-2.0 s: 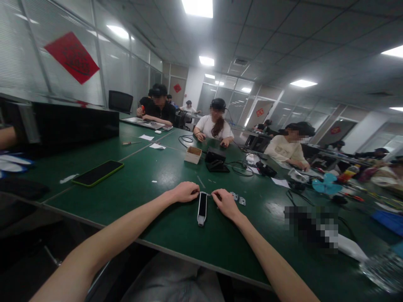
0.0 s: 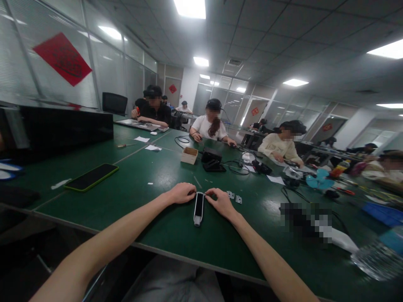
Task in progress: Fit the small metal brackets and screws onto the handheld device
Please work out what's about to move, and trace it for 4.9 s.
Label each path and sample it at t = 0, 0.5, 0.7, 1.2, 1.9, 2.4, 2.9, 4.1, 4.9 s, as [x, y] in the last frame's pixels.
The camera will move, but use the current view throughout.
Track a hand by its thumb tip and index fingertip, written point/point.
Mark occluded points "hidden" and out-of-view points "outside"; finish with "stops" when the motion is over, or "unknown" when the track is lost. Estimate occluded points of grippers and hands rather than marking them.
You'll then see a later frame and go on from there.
right hand: [207, 197]/[206, 195] [254, 191]/[263, 190] [264, 196]/[275, 198] unknown

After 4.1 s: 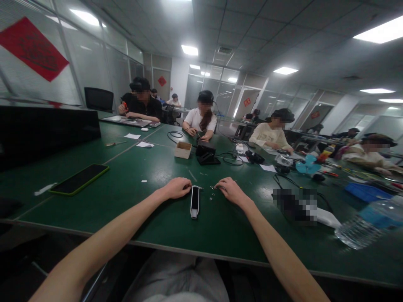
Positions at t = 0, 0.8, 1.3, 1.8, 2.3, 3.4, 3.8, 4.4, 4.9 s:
left hand: [190, 188]/[190, 189] [190, 188]/[190, 189] [189, 188]/[190, 189] [195, 188]/[196, 184] [200, 189]/[201, 187] [189, 188]/[191, 187] stops
right hand: [221, 187]/[216, 187] [222, 190]/[222, 193] [220, 188]/[221, 192] [207, 185]/[206, 188] [203, 186]/[201, 189] [205, 189]/[204, 191] [203, 191]/[203, 191] [221, 184]/[218, 184] [216, 187]/[216, 188]

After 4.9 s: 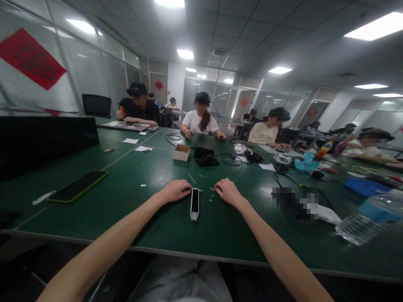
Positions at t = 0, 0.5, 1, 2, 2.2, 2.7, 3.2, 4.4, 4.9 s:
left hand: [190, 191]/[191, 190] [190, 192]/[192, 189] [190, 192]/[191, 189] [189, 192]/[191, 190] [190, 191]/[191, 189] [198, 193]/[198, 188] [195, 188]/[196, 186] [188, 189]/[190, 189] [188, 190]/[190, 190]
right hand: [216, 188]/[215, 189] [216, 186]/[217, 190] [218, 188]/[215, 188] [215, 189]/[215, 191] [215, 188]/[215, 189] [204, 188]/[202, 191] [203, 189]/[201, 190] stops

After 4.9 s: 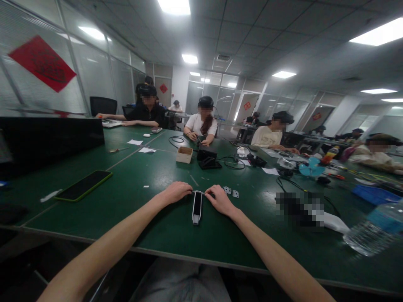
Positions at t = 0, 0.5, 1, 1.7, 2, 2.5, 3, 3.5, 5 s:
right hand: [206, 194]/[206, 196] [206, 194]/[206, 196] [206, 194]/[206, 196] [206, 195]/[206, 196] [206, 195]/[206, 196] [207, 194]/[206, 196] [207, 194]/[206, 196] [206, 195]/[206, 196] [260, 188]/[273, 186]

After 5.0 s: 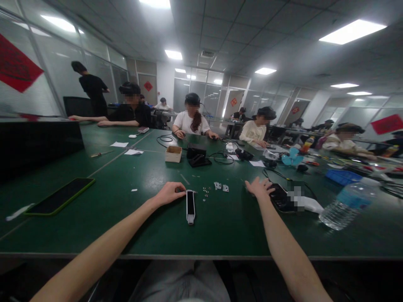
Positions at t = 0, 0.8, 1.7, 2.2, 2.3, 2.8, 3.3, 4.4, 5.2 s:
right hand: [247, 181]/[259, 178] [251, 181]/[264, 179] [210, 188]/[207, 185] [205, 189]/[204, 190] [205, 189]/[204, 190] [207, 189]/[206, 191] [209, 188]/[208, 190] [208, 189]/[209, 190] [198, 188]/[196, 191]

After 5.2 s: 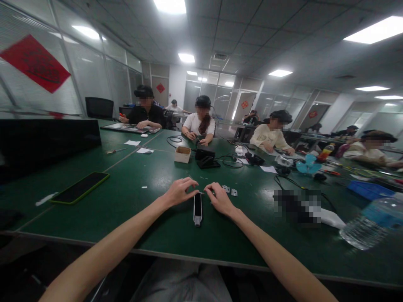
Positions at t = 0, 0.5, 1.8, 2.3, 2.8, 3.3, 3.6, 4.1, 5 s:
left hand: [197, 191]/[197, 186] [200, 196]/[200, 195] [189, 194]/[192, 193] [191, 194]/[192, 193] [192, 195]/[193, 193] [193, 195]/[193, 193] [192, 195]/[193, 193] [194, 191]/[194, 186] [196, 193]/[197, 192]

